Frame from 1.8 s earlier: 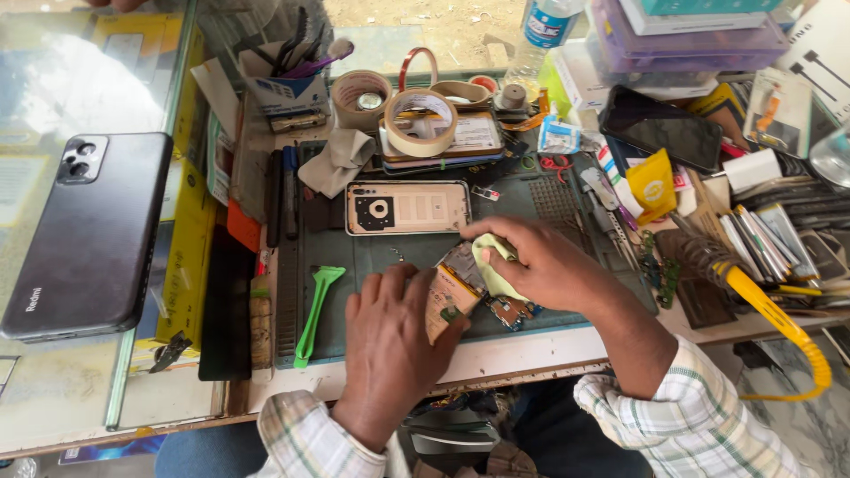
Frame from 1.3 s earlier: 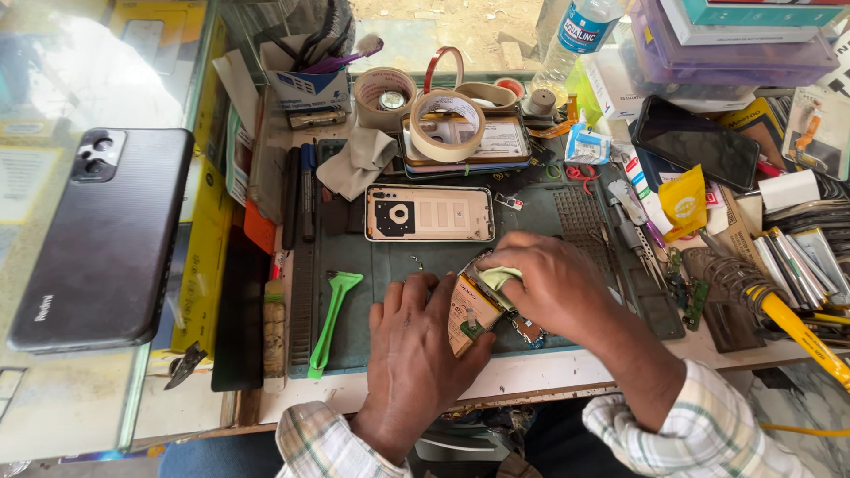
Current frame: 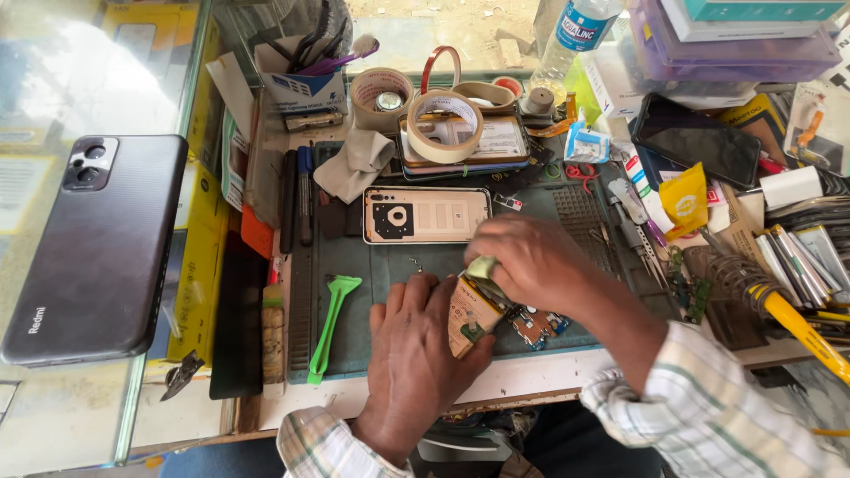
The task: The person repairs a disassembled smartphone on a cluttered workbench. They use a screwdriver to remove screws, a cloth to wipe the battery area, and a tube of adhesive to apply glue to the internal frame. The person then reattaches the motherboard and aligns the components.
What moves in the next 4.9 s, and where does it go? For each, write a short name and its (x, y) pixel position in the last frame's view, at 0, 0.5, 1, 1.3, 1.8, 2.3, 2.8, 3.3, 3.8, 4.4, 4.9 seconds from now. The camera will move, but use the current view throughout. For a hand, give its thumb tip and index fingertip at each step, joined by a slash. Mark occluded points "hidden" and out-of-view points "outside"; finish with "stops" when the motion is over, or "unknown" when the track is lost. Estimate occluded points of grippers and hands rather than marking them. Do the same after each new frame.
light green cloth: (481, 268) (493, 274) (477, 273) (475, 273) (472, 278) (490, 268) (491, 282) (501, 297) (502, 300) outside outside
left hand: (487, 344)/(450, 277) (484, 344)/(449, 278) (486, 341)/(441, 265) (485, 343)/(438, 263) (486, 343)/(440, 264) (488, 340)/(444, 265) (485, 344)/(446, 269) (484, 346)/(446, 277) (486, 346)/(449, 276) (488, 344)/(450, 272) (495, 350)/(457, 269)
right hand: (493, 266)/(475, 259) (504, 268)/(481, 263) (493, 262)/(466, 256) (497, 262)/(468, 255) (495, 264)/(471, 258) (493, 261)/(476, 258) (502, 274)/(481, 263) (517, 279)/(489, 272) (506, 281)/(483, 271) outside (798, 285)/(799, 258)

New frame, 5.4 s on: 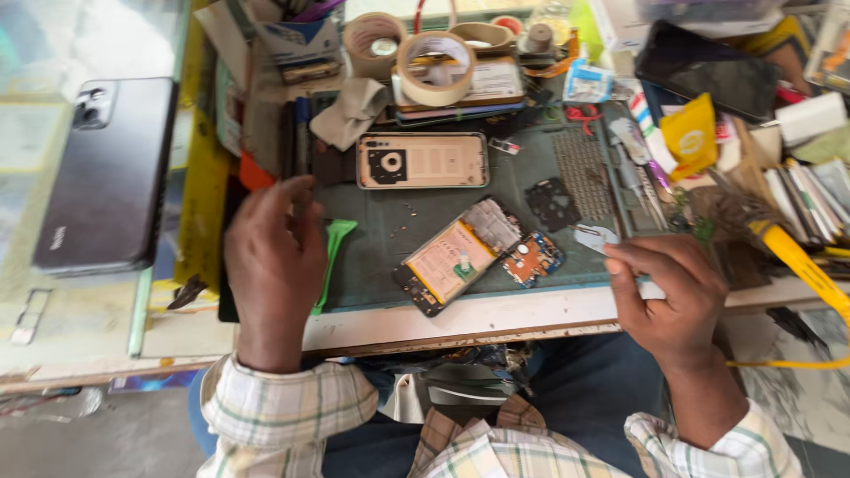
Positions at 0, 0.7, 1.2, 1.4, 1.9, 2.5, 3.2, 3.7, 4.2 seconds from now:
tiny phone component: hidden hidden hidden hidden (421, 245) (477, 291) (497, 297) (494, 308) (508, 305)
left hand: (322, 211)/(315, 184) (382, 234)/(380, 228) (391, 241)/(386, 238) (392, 240)/(387, 239) (420, 250)/(419, 246) (473, 300)/(476, 301) (488, 304)/(487, 303) (496, 320)/(489, 319) (505, 319)/(507, 304)
right hand: (611, 256)/(609, 246) (597, 257)/(595, 246) (589, 260)/(589, 248) (588, 262)/(586, 249) (581, 267)/(582, 253) (488, 304)/(484, 280) (503, 314)/(507, 291) (509, 320)/(504, 307) (527, 303)/(521, 292)

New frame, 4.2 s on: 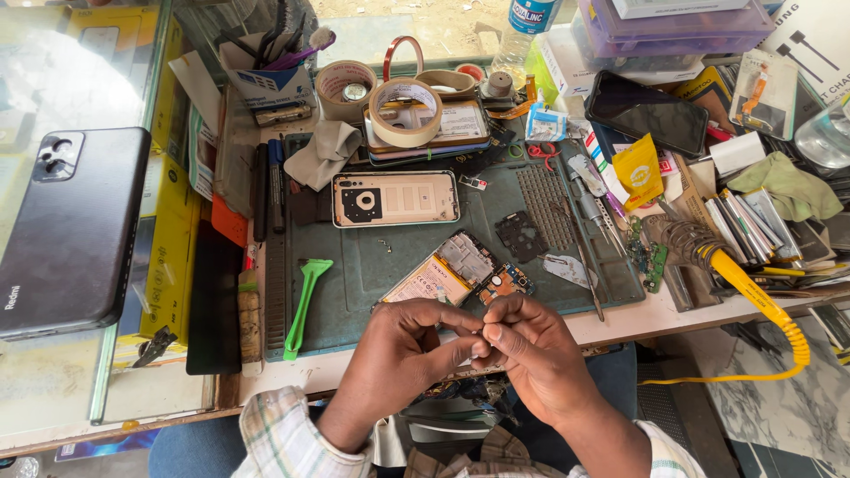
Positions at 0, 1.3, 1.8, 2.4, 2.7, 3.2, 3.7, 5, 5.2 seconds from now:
tiny phone component: (481, 333) (480, 326) (482, 327) (479, 327) (480, 329) (474, 329) (474, 328) (459, 312) (458, 312)
left hand: (479, 347)/(480, 332) (474, 340)/(471, 329) (476, 342)/(472, 332) (472, 344)/(468, 331) (473, 345)/(470, 332) (471, 344)/(464, 336) (473, 340)/(466, 335) (462, 324)/(458, 328) (460, 322)/(459, 326)
right hand: (500, 330)/(493, 319) (487, 335)/(496, 318) (482, 335)/(497, 321) (479, 336)/(493, 321) (480, 336)/(495, 324) (485, 341)/(487, 325) (487, 339)/(494, 324) (561, 262)/(567, 257) (563, 264)/(572, 253)

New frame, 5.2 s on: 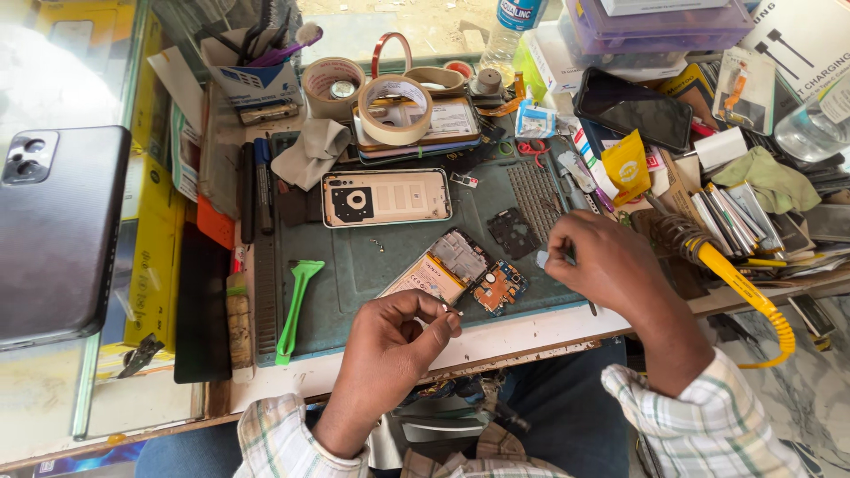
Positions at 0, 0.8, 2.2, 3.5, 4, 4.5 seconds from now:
tiny phone component: (453, 311) (462, 313) (459, 310) (469, 326) (404, 288) (404, 285)
left hand: (456, 320)/(454, 324) (453, 316)/(458, 328) (454, 319)/(462, 325) (469, 335)/(471, 337) (399, 297)/(391, 293) (401, 295)/(393, 288)
right hand: (554, 260)/(563, 249) (489, 328)/(498, 317) (521, 293)/(525, 278) (496, 327)/(486, 316) (536, 299)/(528, 284) (554, 252)/(544, 240)

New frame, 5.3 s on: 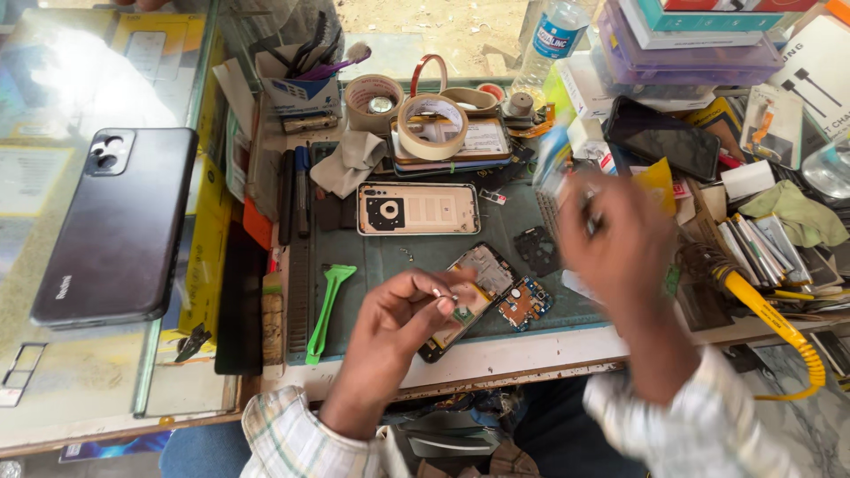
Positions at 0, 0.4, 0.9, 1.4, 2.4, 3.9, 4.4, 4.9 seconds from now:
blue and white adhesive tube: (554, 157) (428, 312) (420, 352) (422, 342) (442, 343) (516, 227) (502, 236) (498, 243)
small white tube cap: hidden (459, 298) (456, 330) (452, 359) (569, 229) hidden (569, 224) (569, 224)
tiny phone component: (446, 295) (372, 286) hidden hidden (395, 271) hidden hidden hidden
left hand: (449, 302)/(448, 305) (385, 288)/(390, 284) (373, 279)/(367, 278) (376, 270)/(374, 270) (409, 274)/(411, 273) (439, 305)/(442, 296) (467, 352)/(467, 344) (469, 337)/(470, 330)
right hand: (570, 194)/(578, 188) (427, 352)/(422, 333) (438, 366)/(453, 377) (442, 374)/(449, 355) (562, 239)/(568, 210) (518, 237)/(509, 226) (507, 248)/(505, 242) (503, 258)/(502, 248)

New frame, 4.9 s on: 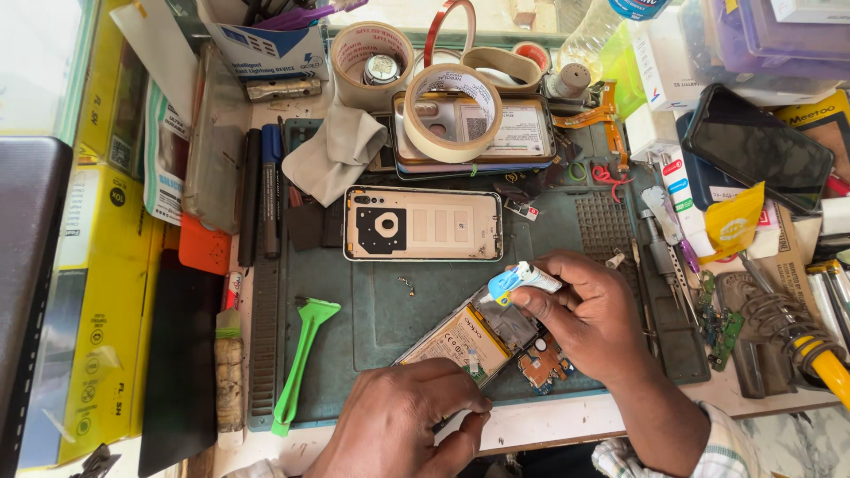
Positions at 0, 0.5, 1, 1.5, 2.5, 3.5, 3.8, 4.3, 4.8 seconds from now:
tiny phone component: hidden hidden hidden hidden hidden (476, 406) (477, 400) (472, 382) (471, 387)
left hand: (472, 425)/(473, 412) (470, 424)/(471, 414) (469, 424)/(471, 416) (470, 424)/(472, 415) (466, 422)/(469, 414) (470, 418)/(466, 408) (468, 414)/(464, 401) (466, 392)/(460, 386) (467, 399)/(459, 390)
right hand: (521, 297)/(521, 280) (518, 293)/(519, 282) (517, 294)/(517, 281) (519, 292)/(518, 282) (517, 291)/(512, 274) (513, 294)/(509, 272) (514, 295)/(509, 269) stops

